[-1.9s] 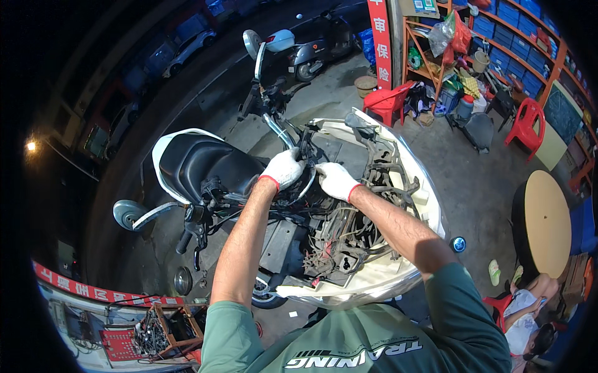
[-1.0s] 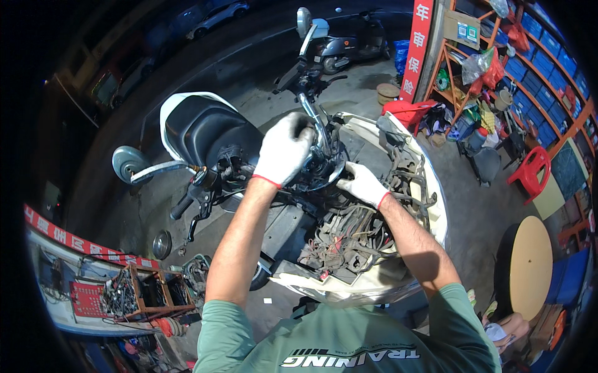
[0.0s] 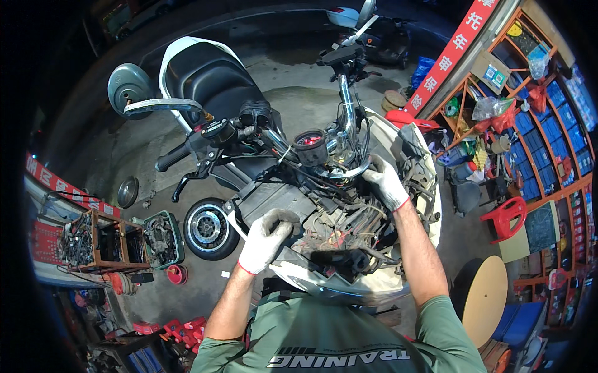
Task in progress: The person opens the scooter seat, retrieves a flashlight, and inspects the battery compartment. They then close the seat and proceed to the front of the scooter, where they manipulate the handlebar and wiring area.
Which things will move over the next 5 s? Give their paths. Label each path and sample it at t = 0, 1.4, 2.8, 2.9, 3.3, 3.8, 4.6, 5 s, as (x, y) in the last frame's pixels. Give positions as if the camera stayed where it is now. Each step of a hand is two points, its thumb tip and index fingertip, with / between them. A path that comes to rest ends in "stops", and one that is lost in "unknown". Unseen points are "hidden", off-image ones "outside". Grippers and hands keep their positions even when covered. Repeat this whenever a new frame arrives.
black brake cable: (332, 184) (346, 192) (323, 181) (322, 181) (322, 180) (327, 177) stops
black brake lever: (183, 184) (183, 184) (183, 184) (183, 184) (189, 187) (190, 178) (192, 168) (195, 164)
left hand: (289, 226)/(296, 219) (293, 212)/(299, 205) (194, 217)/(198, 208) (178, 224)/(178, 215) (191, 193)/(182, 178) (188, 182)/(183, 174) (191, 172)/(179, 166) (196, 167)/(184, 160)
right hand: (364, 171)/(362, 156) (379, 141)/(376, 138) (347, 197)/(348, 186) (349, 197)/(349, 186) (348, 193)/(350, 185) (347, 189)/(349, 178) (355, 183)/(355, 175) (353, 191)/(355, 182)

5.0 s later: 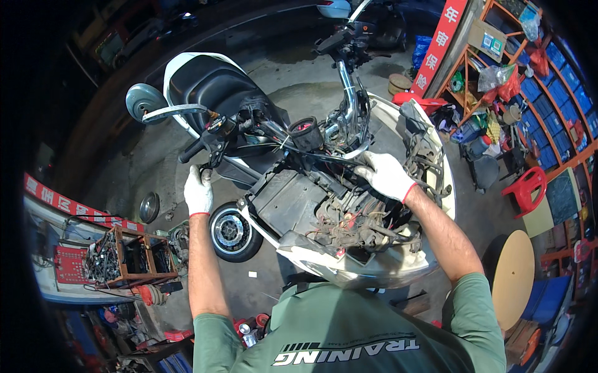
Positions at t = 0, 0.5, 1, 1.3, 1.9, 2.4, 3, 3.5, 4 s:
black brake cable: (335, 159) (340, 166) (338, 160) (338, 169) (340, 160) (338, 152) (340, 150) (341, 146) (359, 148)
left hand: (207, 170)/(195, 166) (208, 168)/(197, 164) (206, 170)/(195, 163) (208, 167)/(200, 162) (208, 164)/(202, 160) (206, 164)/(195, 158) (262, 146)/(259, 131) (307, 131)/(310, 117) (349, 148)/(347, 140)
right hand: (358, 171)/(359, 162) (362, 175)/(365, 169) (361, 168)/(362, 160) (360, 177)/(360, 171) (361, 165)/(370, 157) (362, 151)/(376, 142) (366, 146)/(380, 141) (360, 147)/(373, 141) (362, 160)/(368, 150)

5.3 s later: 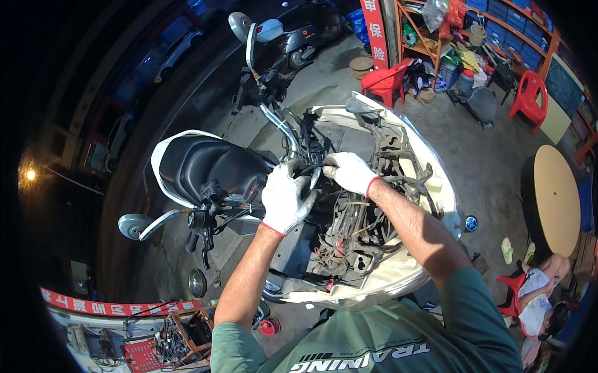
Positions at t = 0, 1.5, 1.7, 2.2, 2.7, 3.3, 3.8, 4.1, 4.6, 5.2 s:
black brake cable: (312, 168) (317, 194) (316, 198) (313, 202) (312, 203) (319, 203) (315, 197) (313, 200) (308, 202) (307, 195)
left hand: (312, 194)/(308, 179) (292, 193)/(299, 182) (274, 208)/(280, 196) (279, 221)/(284, 212) (285, 204)/(290, 202) (292, 198)/(304, 203) (293, 200)/(302, 204) (288, 205)/(294, 205) (282, 209)/(285, 207) (287, 193)/(283, 187)
right hand: (324, 170)/(328, 167) (336, 195)/(335, 186) (335, 195)/(333, 178) (334, 195)/(326, 177) (339, 194)/(330, 175) (334, 199)/(326, 178) (333, 188)/(325, 176) (335, 188)/(327, 176) (334, 186)/(328, 177) (328, 187)/(325, 178)

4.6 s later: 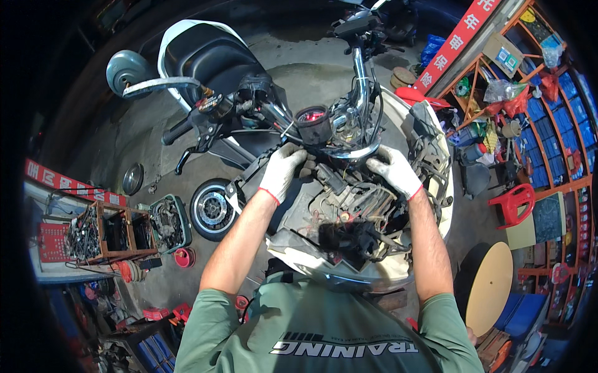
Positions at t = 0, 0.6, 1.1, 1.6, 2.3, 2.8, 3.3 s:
black brake cable: (335, 161) (335, 154) (336, 153) (337, 157) (352, 157) stops
left hand: (305, 152)/(308, 152) (315, 139)/(314, 131) (315, 139)/(315, 131) (311, 152)/(314, 154) (326, 134)/(337, 141) (329, 137)/(333, 150) (327, 138)/(335, 145)

